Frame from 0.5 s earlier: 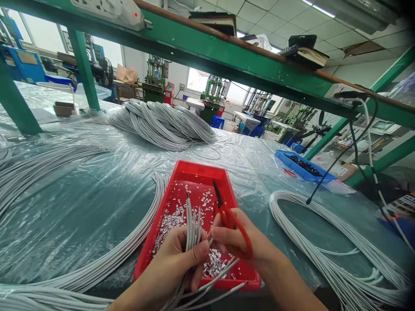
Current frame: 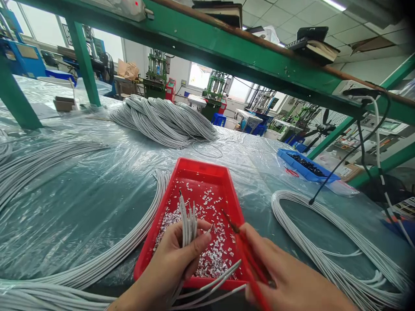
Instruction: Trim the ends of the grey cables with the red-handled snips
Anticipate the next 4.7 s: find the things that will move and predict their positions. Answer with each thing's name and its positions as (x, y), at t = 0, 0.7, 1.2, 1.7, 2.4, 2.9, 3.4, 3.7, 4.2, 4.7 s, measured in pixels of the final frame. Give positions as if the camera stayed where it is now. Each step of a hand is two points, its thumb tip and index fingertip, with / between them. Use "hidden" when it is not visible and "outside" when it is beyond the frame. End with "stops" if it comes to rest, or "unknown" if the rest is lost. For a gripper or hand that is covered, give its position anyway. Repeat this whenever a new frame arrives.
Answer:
red-handled snips: (245, 251) (249, 271) (260, 240) (245, 264) (243, 272) (249, 275) (250, 249) (242, 240) (243, 226) (237, 220)
bunch of grey cables: (188, 238) (193, 244) (195, 239) (189, 238) (189, 246) (191, 244) (199, 254) (196, 253) (196, 245) (195, 237)
left hand: (209, 231)/(207, 229) (221, 240)/(216, 239) (218, 235)/(215, 240) (211, 229)/(210, 224) (216, 241)/(208, 241) (214, 244)/(214, 247) (227, 255)/(224, 273) (222, 257)/(219, 261) (223, 244)/(216, 250) (215, 232)/(212, 240)
right hand: (240, 283)/(232, 234) (247, 280)/(237, 256) (248, 234)/(243, 234) (246, 299)/(237, 248) (248, 295)/(234, 257) (256, 299)/(241, 281) (226, 272)/(231, 269) (227, 242)/(229, 260) (222, 221)/(229, 244) (212, 228)/(221, 235)

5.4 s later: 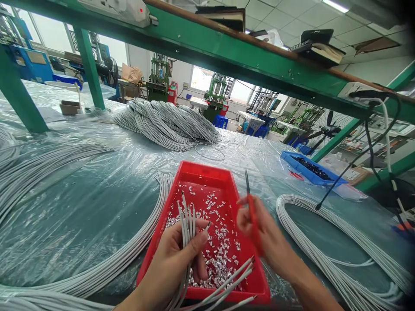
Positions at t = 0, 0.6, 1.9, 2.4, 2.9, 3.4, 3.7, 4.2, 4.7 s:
red-handled snips: (252, 214) (241, 259) (270, 260) (264, 284) (266, 284) (263, 250) (255, 247) (238, 231) (237, 228)
bunch of grey cables: (187, 235) (193, 239) (199, 244) (206, 256) (205, 257) (213, 263) (202, 252) (197, 244) (194, 238)
left hand: (207, 228)/(206, 225) (213, 235)/(209, 233) (221, 234)/(220, 232) (236, 253)/(228, 249) (231, 254)/(230, 274) (243, 268)/(236, 293) (238, 257)/(223, 261) (228, 238)/(214, 251) (223, 241)/(213, 246)
right hand: (239, 219)/(232, 204) (250, 283)/(234, 256) (277, 297)/(255, 240) outside/(247, 271) outside/(264, 298) (237, 267)/(246, 275) (228, 263)/(234, 254) (216, 252)/(222, 240) (218, 246)/(227, 239)

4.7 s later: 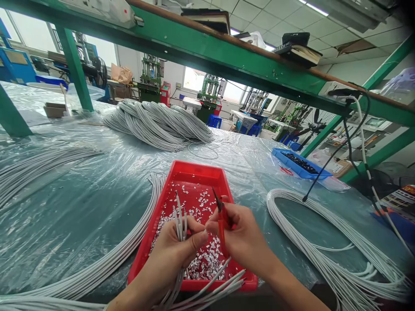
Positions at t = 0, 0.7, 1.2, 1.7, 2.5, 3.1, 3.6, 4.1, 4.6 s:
red-handled snips: (222, 219) (225, 219) (228, 220) (218, 206) (234, 251) (256, 233) (248, 253) (238, 279) (237, 250)
bunch of grey cables: (182, 232) (182, 232) (182, 234) (177, 231) (186, 236) (190, 242) (188, 249) (184, 247) (189, 253)
left hand: (209, 233)/(200, 239) (203, 223)/(200, 239) (204, 231)/(200, 238) (199, 224)/(199, 221) (208, 230)/(204, 226) (203, 248)/(203, 257) (210, 252)/(202, 254) (208, 255)/(203, 261) (212, 258)/(210, 273)
right hand: (204, 238)/(214, 231) (201, 240)/(203, 233) (203, 239)/(196, 235) (208, 213)/(205, 202) (236, 268)/(224, 237) (253, 241)/(246, 217) unknown

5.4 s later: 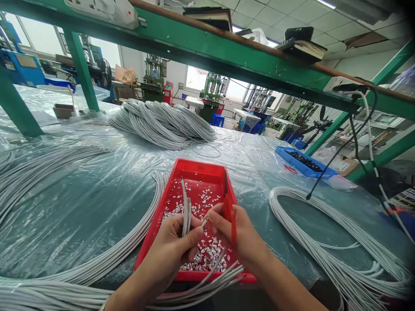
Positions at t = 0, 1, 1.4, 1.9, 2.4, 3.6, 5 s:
red-handled snips: (233, 220) (231, 214) (226, 239) (229, 239) (228, 241) (245, 226) (249, 229)
bunch of grey cables: (186, 226) (183, 220) (186, 221) (186, 220) (186, 221) (185, 215) (189, 220)
left hand: (206, 225)/(201, 232) (203, 216)/(198, 218) (206, 219)/(202, 222) (206, 220)/(201, 222) (206, 219)/(201, 221) (201, 208)/(208, 213) (201, 210)/(211, 219)
right hand: (206, 212)/(211, 224) (223, 224)/(217, 206) (226, 259)/(220, 227) (227, 253)/(221, 230) (224, 267)/(219, 230) (237, 242)/(231, 207) (248, 238)/(243, 209)

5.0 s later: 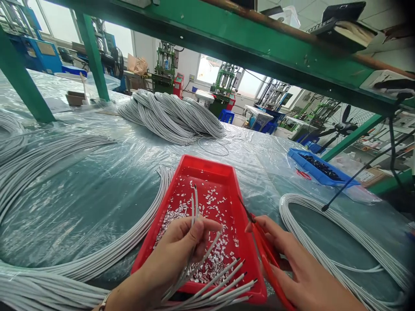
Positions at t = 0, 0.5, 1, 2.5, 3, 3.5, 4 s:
red-handled snips: (261, 244) hidden hidden (239, 234) (245, 224) (257, 212) (231, 223)
bunch of grey cables: (194, 228) (196, 232) (195, 235) (200, 248) (193, 234) (197, 232) (192, 230)
left hand: (208, 218)/(218, 229) (220, 231)/(212, 237) (226, 237)/(212, 242) (226, 265)/(213, 274) (223, 242)/(206, 244) (215, 230)/(215, 245) (212, 226)/(212, 227)

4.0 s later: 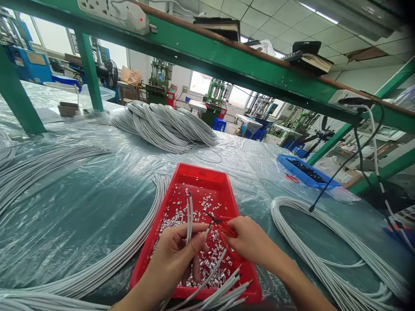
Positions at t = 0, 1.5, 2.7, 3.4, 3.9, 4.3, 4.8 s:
red-handled snips: (226, 227) (251, 257) hidden (250, 274) (270, 253) (246, 234) (255, 240)
bunch of grey cables: (189, 235) (195, 240) (206, 251) (203, 252) (208, 263) (205, 255) (200, 250)
left hand: (208, 229)/(208, 231) (211, 235)/(214, 244) (227, 240)/(218, 249) (224, 244)/(218, 248) (222, 246)/(221, 264) (222, 240)/(223, 260) (221, 236)/(220, 255)
right hand: (225, 234)/(235, 239) (244, 271)/(236, 249) unknown

